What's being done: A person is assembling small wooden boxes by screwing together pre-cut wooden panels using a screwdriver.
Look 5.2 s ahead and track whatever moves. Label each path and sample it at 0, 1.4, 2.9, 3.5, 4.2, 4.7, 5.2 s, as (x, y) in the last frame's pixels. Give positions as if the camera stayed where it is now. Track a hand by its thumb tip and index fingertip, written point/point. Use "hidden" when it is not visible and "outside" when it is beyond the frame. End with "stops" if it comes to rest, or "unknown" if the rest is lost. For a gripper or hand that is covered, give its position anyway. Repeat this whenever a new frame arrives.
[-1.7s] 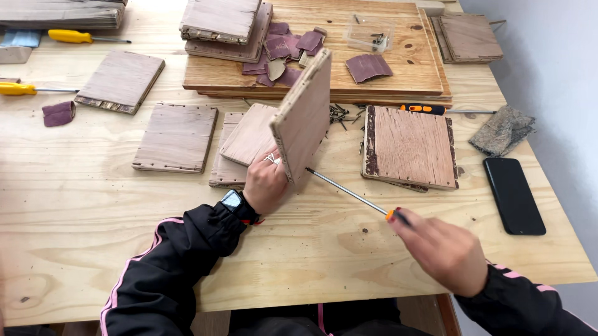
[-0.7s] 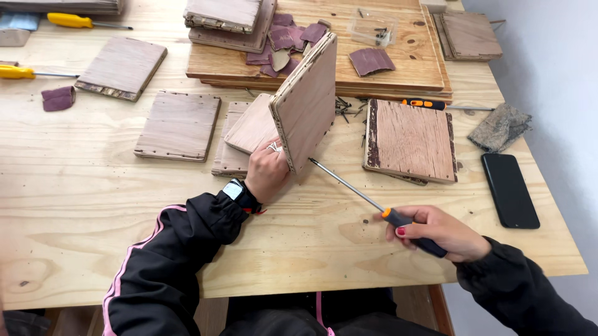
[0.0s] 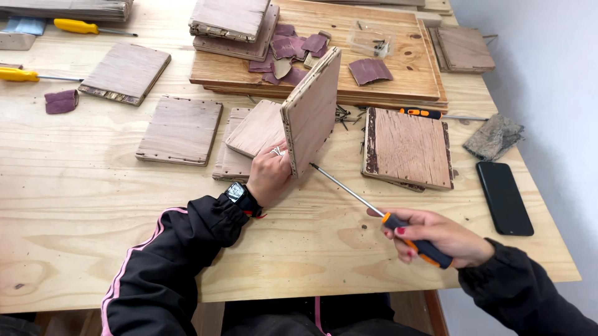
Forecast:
left hand: (294, 158)/(289, 162) (289, 164)/(294, 152) (289, 163)/(299, 141) (290, 162)/(293, 154) (290, 164)/(295, 155) (297, 168)/(298, 158) (295, 166)/(292, 163)
right hand: (399, 233)/(369, 215) (383, 238)/(359, 227) (416, 212)/(392, 216) (409, 224)/(393, 211) (423, 225)/(397, 209) (420, 234)/(403, 226) (416, 213)/(391, 217)

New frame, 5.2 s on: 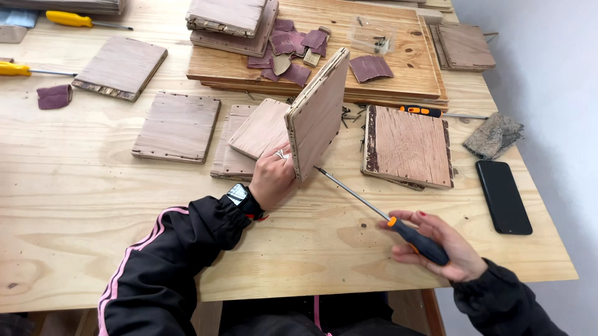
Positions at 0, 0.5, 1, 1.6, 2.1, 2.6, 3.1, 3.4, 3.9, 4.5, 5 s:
joined L-shaped wooden panels: (312, 116) (315, 118) (313, 117) (313, 118) (321, 123) (330, 139) (335, 145) (333, 141) (332, 138) (320, 128) (318, 128)
black and orange screwdriver: (389, 219) (401, 211) (397, 213) (400, 214) (396, 221) (391, 221) (385, 230) (385, 235) (384, 238) (385, 225) (383, 222)
small dark screw: (318, 168) (320, 171) (318, 168) (318, 169) (321, 173) (324, 180) (323, 182) (323, 183) (321, 186) (314, 176) (312, 176)
left hand: (295, 164)/(293, 161) (300, 165)/(300, 149) (299, 164)/(300, 146) (299, 163)/(298, 152) (293, 163)/(304, 148) (308, 191)/(325, 144) (326, 182)/(323, 153) (324, 172)/(324, 157) (321, 168)/(315, 168) (311, 160)/(296, 173) (308, 157)/(294, 171)
right hand: (418, 213)/(392, 216) (419, 223)/(415, 209) (421, 226)/(408, 225) (426, 229)/(408, 225) (399, 235)/(391, 219) (396, 232)/(387, 211) (404, 257)/(385, 223) (403, 262)/(388, 231) (401, 256)/(387, 235) (400, 245)/(397, 230) (396, 238)/(389, 221)

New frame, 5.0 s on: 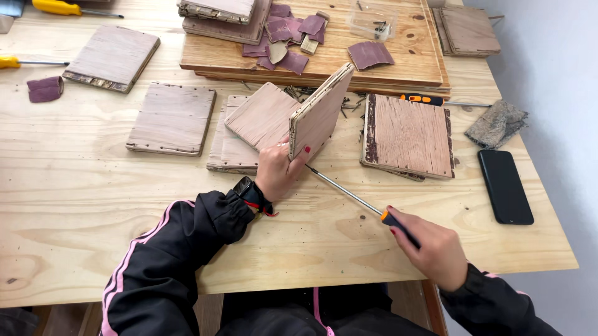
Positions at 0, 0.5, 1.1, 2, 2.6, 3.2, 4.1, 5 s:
joined L-shaped wooden panels: (315, 118) (310, 118) (309, 117) (308, 111) (309, 112) (290, 103) (293, 112) (301, 121)
black and orange screwdriver: (381, 214) (379, 228) (376, 229) (373, 207) (388, 203) (317, 151) (361, 110) (373, 202)
small dark screw: (309, 167) (308, 171) (307, 170) (306, 165) (305, 166) (299, 162) (341, 129) (335, 143)
left hand: (304, 148)/(291, 162) (301, 153)/(283, 166) (300, 151)/(281, 166) (301, 142)/(285, 159) (303, 143)/(287, 161) (282, 137)/(286, 149) (282, 139)/(279, 155) (295, 147)/(285, 158)
right hand: (394, 229)/(388, 212) (392, 234)/(371, 237) (384, 234)/(366, 245) (393, 223)/(373, 205) (411, 207)/(393, 194) (306, 166)/(310, 173) (347, 120)/(357, 111) (385, 220)/(379, 202)

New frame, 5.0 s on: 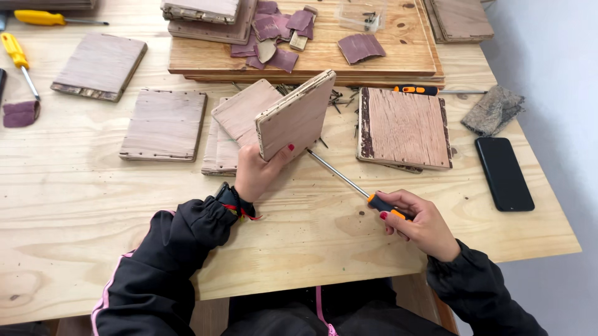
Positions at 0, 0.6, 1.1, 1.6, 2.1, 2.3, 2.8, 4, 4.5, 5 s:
black and orange screwdriver: (369, 197) (366, 198) (367, 196) (367, 194) (365, 195) (367, 197) (370, 195) (375, 185) (374, 186) (356, 200)
left hand: (288, 147)/(279, 158) (289, 148)/(281, 158) (289, 148)/(281, 157) (286, 146)/(285, 148) (288, 149)/(285, 151) (288, 148)/(285, 152) (287, 148)/(285, 153) (284, 145)/(283, 147) stops
right hand: (382, 215)/(375, 197) (381, 215)/(373, 199) (382, 213)/(373, 198) (376, 212)/(371, 194) (376, 209)/(368, 197) (385, 221)/(378, 189) (389, 212)/(407, 193) (394, 198)/(397, 178) (384, 203)/(399, 180) (378, 219)/(379, 209)

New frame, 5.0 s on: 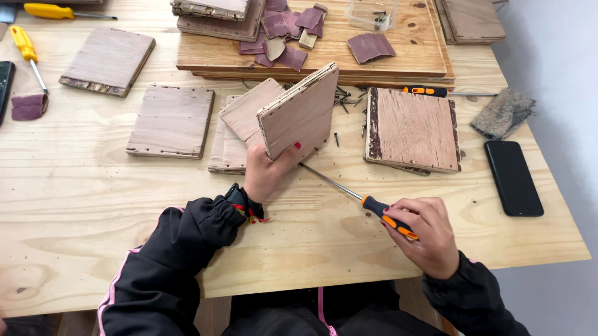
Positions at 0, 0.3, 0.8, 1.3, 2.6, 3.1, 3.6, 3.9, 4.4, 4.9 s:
black and orange screwdriver: (362, 200) (373, 204) (376, 202) (376, 205) (379, 204) (379, 197) (383, 194) (376, 200) stops
left hand: (294, 147)/(292, 144) (294, 145)/(289, 152) (294, 145)/(284, 157) (298, 147)/(284, 160) (294, 149)/(291, 151) (289, 143)/(288, 151) (290, 143)/(289, 137) (290, 146)/(288, 149) stops
right hand: (384, 220)/(385, 209) (394, 226)/(398, 207) (393, 224)/(397, 208) (393, 228)/(394, 214) (391, 231)/(392, 216) (397, 225)/(405, 212) (397, 212)/(400, 197) (396, 215)/(372, 207) (387, 215)/(365, 203) (384, 209)/(358, 201)

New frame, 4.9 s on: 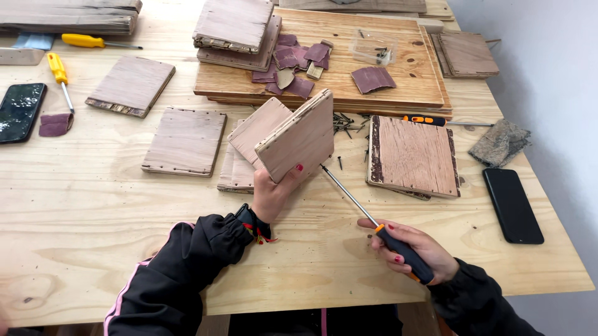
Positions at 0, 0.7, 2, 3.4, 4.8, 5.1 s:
black and orange screwdriver: (377, 226) (374, 206) (357, 202) (383, 242) (376, 206) (385, 234)
right hand: (385, 231)/(359, 223) (384, 226)/(371, 205) (372, 223)/(351, 197) (375, 233)/(353, 231) (385, 219)/(374, 200) (375, 221)/(359, 232)

